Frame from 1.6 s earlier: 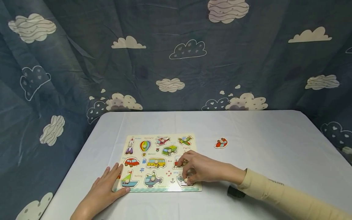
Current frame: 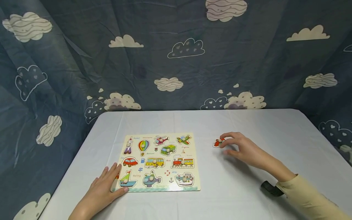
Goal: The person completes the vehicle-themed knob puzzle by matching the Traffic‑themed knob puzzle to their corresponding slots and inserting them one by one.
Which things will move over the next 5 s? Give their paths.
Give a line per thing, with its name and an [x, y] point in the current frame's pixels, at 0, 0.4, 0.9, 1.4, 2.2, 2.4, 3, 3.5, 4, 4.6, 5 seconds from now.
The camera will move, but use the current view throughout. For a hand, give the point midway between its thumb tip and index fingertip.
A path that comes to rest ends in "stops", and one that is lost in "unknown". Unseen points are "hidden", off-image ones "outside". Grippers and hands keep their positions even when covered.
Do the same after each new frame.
red car puzzle piece: [219, 142] [219, 142] [219, 142] [219, 143] [214, 144] [210, 145] [193, 152] [175, 156] [159, 160] [141, 160] [131, 162]
right hand: [227, 151] [229, 144] [225, 142] [225, 142] [219, 142] [214, 144] [197, 152] [181, 155] [165, 158] [146, 157] [136, 159]

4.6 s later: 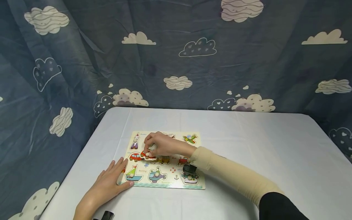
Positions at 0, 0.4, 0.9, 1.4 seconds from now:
red car puzzle piece: [149, 156] [139, 157] stops
right hand: [153, 154] [143, 155] stops

